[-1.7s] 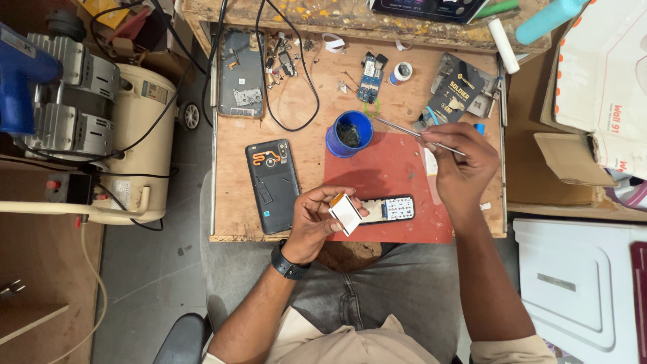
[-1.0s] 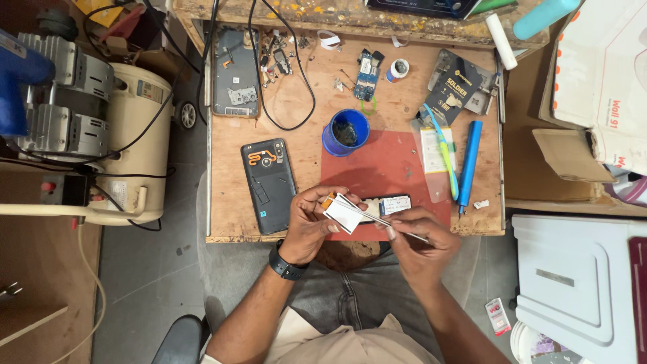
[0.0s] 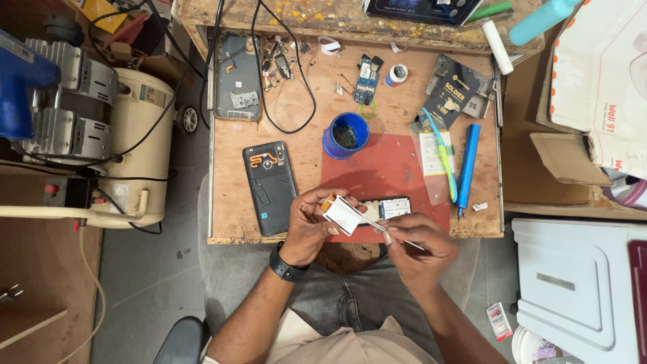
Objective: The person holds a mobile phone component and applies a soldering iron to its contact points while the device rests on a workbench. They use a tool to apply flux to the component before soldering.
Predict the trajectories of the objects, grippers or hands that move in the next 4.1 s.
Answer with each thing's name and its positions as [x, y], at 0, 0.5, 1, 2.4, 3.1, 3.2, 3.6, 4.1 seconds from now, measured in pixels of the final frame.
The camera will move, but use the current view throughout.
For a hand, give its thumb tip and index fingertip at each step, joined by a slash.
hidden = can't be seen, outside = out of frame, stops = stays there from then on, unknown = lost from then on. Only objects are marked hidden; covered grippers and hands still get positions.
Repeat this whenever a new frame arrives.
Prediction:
metal tweezers: [382, 227] [382, 226] [380, 230] [403, 203] [463, 178] [440, 171] [399, 97] outside
blue plastic flux cup: [347, 134] [347, 134] [347, 134] [347, 134] [347, 134] [347, 134] [344, 134] outside
left hand: [338, 229]/[345, 193] [338, 229]/[346, 192] [337, 230]/[345, 193] [335, 231]/[345, 194] [347, 224]/[342, 188] [353, 228]/[348, 193] [359, 235]/[360, 203] [360, 235]/[360, 205]
right hand: [387, 232]/[392, 232] [389, 232]/[395, 232] [386, 234]/[392, 235] [416, 219]/[425, 210] [450, 177]/[452, 161] [403, 180]/[422, 138] [342, 158]/[362, 87] [312, 19]/outside

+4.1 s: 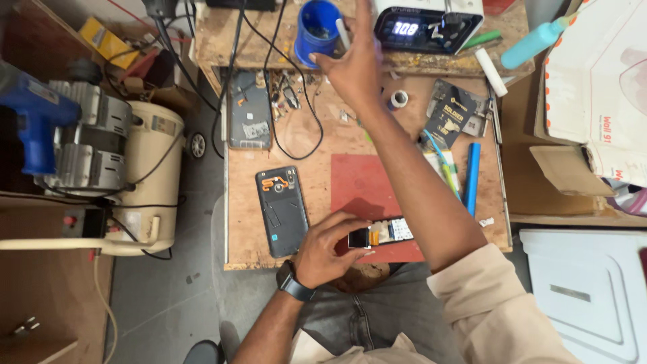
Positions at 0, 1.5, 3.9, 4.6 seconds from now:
small LCD screen with orange ribbon: [361, 238] [343, 220] [349, 223] [354, 216]
metal tweezers: [343, 34] [390, 167] stops
opened keypad phone: [387, 232] [396, 227] [363, 206] [368, 213]
left hand: [367, 253]/[366, 224] [354, 230]/[343, 201] [361, 234]/[356, 207] [366, 227]/[359, 197]
right hand: [314, 54]/outside [394, 242]/[399, 205] unknown

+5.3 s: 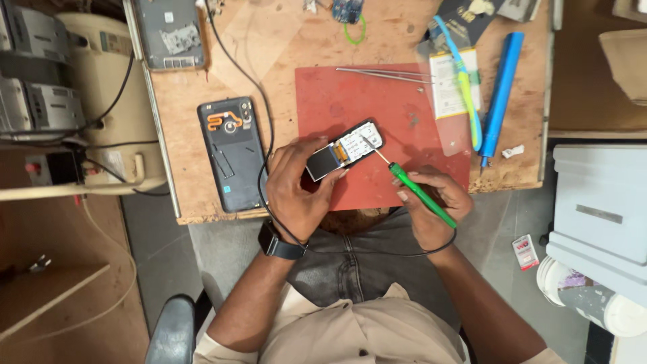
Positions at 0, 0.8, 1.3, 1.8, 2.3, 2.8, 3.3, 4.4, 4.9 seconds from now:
green soldering iron: [409, 183] [413, 193] [413, 193] [412, 193] [404, 196] stops
left hand: [342, 170]/[322, 141] [343, 172]/[326, 148] [343, 173]/[325, 152] stops
right hand: [405, 188]/[413, 176] [404, 188]/[414, 184] [404, 188]/[413, 185] [401, 190]/[411, 183] [391, 193]/[402, 187] [391, 193]/[401, 187] [391, 192]/[401, 186] [391, 192]/[400, 185] [386, 194]/[396, 188]

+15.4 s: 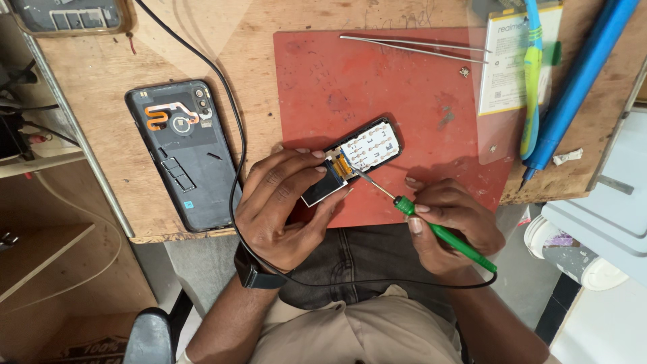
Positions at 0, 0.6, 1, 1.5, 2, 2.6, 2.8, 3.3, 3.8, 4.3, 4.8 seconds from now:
left hand: [345, 190]/[321, 170] [343, 191]/[320, 169] [344, 190]/[320, 170] [343, 190]/[319, 170] [343, 192]/[320, 170] [343, 194]/[321, 171] [343, 195]/[320, 171] [343, 191]/[318, 165] [337, 164]/[323, 146] [341, 165]/[327, 144] [340, 188]/[325, 154]

